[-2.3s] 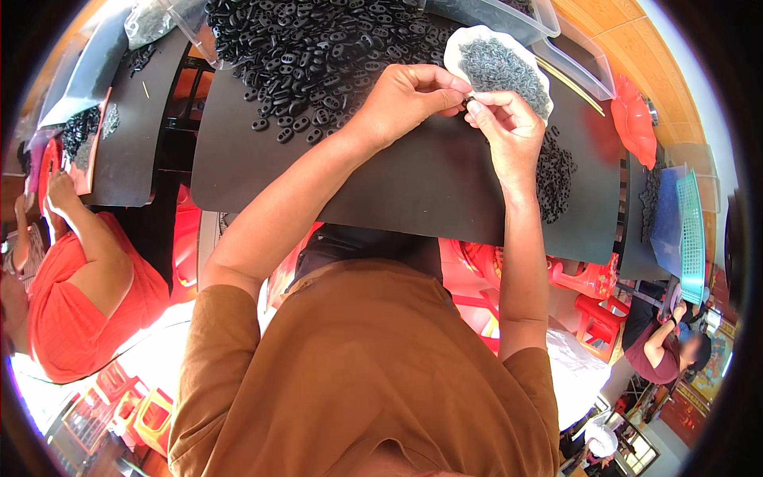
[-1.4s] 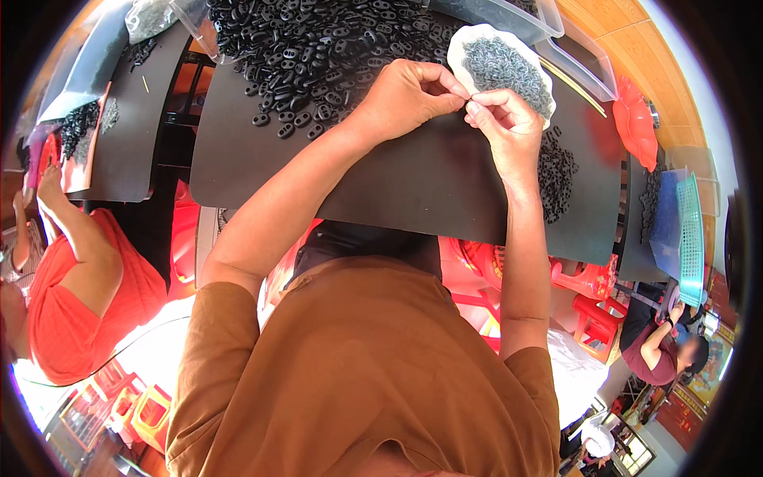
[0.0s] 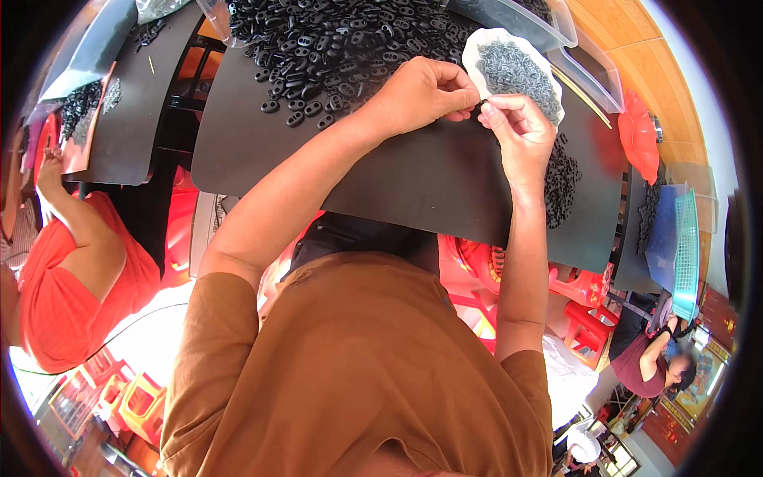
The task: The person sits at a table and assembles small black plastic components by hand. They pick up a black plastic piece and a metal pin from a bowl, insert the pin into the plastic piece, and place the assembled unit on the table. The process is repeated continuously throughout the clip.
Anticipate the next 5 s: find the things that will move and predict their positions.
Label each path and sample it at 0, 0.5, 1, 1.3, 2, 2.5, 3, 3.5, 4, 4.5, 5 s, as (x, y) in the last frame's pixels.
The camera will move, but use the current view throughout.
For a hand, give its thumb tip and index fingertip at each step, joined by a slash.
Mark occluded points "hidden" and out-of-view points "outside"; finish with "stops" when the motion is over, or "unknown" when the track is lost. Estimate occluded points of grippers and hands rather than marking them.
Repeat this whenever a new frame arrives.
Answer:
small black plastic insert: (482, 105) (465, 124) (442, 127) (447, 126) (454, 119) (452, 120) (448, 122) (442, 127) (440, 130) (436, 131) (422, 131)
small metal spring pin: hidden hidden (438, 121) (444, 119) (455, 113) (451, 114) (447, 115) (442, 121) (439, 125) (435, 126) (421, 126)
black oval plastic shell: hidden hidden hidden (362, 81) (410, 144) (405, 144) (399, 144) (404, 128) (415, 119) (426, 129) (411, 115)
left hand: (480, 96)/(474, 102) (458, 122)/(454, 121) (328, 100)/(339, 87) (351, 90)/(354, 80) (408, 119)/(423, 115) (412, 164)/(417, 144) (371, 138)/(380, 127) (406, 136)/(415, 123) (407, 121)/(417, 106) (417, 130)/(422, 121) (402, 119)/(409, 107)
right hand: (487, 105)/(488, 100) (468, 127)/(468, 120) (445, 128)/(446, 123) (448, 127)/(448, 122) (459, 121)/(459, 116) (455, 121)/(457, 116) (452, 123)/(452, 117) (446, 128)/(449, 123) (444, 131)/(447, 125) (441, 132)/(442, 126) (427, 133)/(430, 128)

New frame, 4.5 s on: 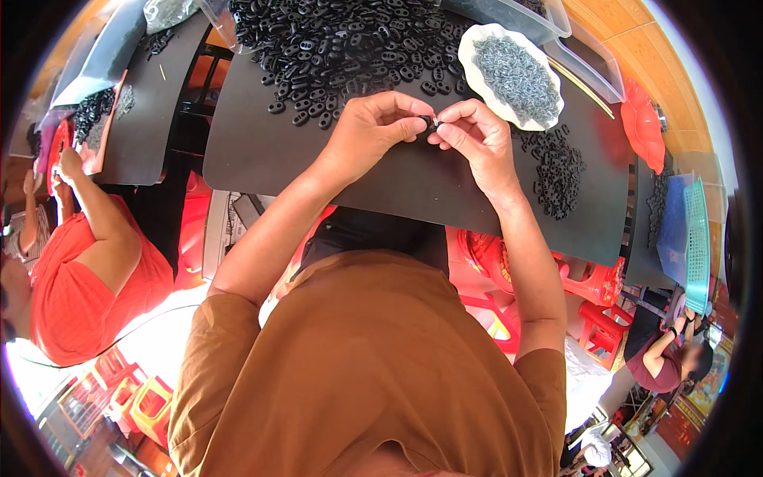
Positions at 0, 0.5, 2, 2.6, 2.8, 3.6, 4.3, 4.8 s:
black oval plastic shell: (427, 124) (412, 111) (418, 123) stops
left hand: (418, 125)/(423, 116) (404, 115)/(409, 104) (410, 122)/(416, 112) (410, 122)/(417, 113) (409, 124)/(414, 116) stops
right hand: (441, 126)/(441, 120) (429, 128)/(431, 124) (423, 134)/(433, 119) stops

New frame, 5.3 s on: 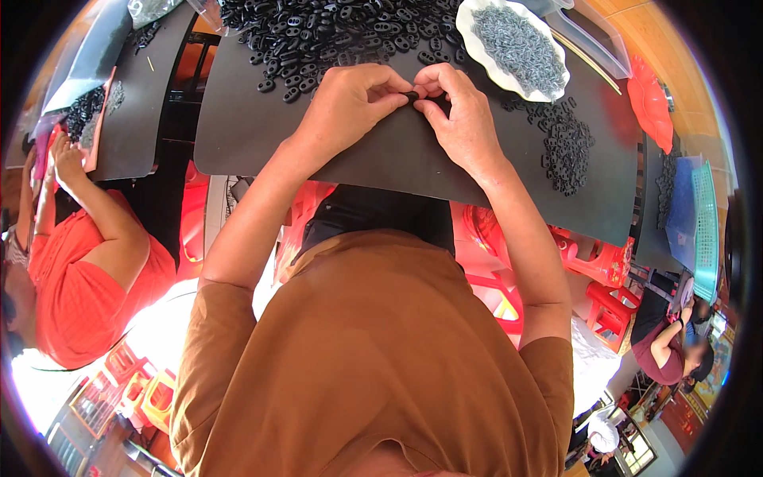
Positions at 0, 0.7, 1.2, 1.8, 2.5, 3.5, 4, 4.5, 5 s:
left hand: (402, 98)/(405, 88) (398, 92)/(399, 82) (409, 86)/(407, 78) (406, 94)/(408, 84) (400, 95)/(406, 86) (403, 98)/(409, 86) (398, 97)/(410, 85) (489, 167)/(531, 112) (496, 156)/(534, 113)
right hand: (421, 103)/(422, 83) (422, 95)/(431, 81) (425, 90)/(434, 74) (420, 99)/(425, 85) (422, 102)/(424, 92) (422, 101)/(427, 97) outside (534, 4)/(544, 5) (531, 6)/(545, 3)

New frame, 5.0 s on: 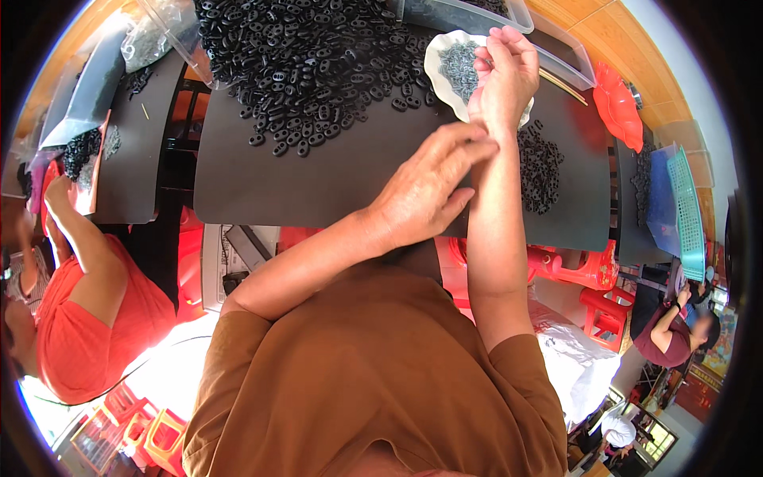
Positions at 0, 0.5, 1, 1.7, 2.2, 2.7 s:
left hand: (467, 190)/(497, 148) (475, 186)/(498, 156) (482, 176)/(501, 149) stops

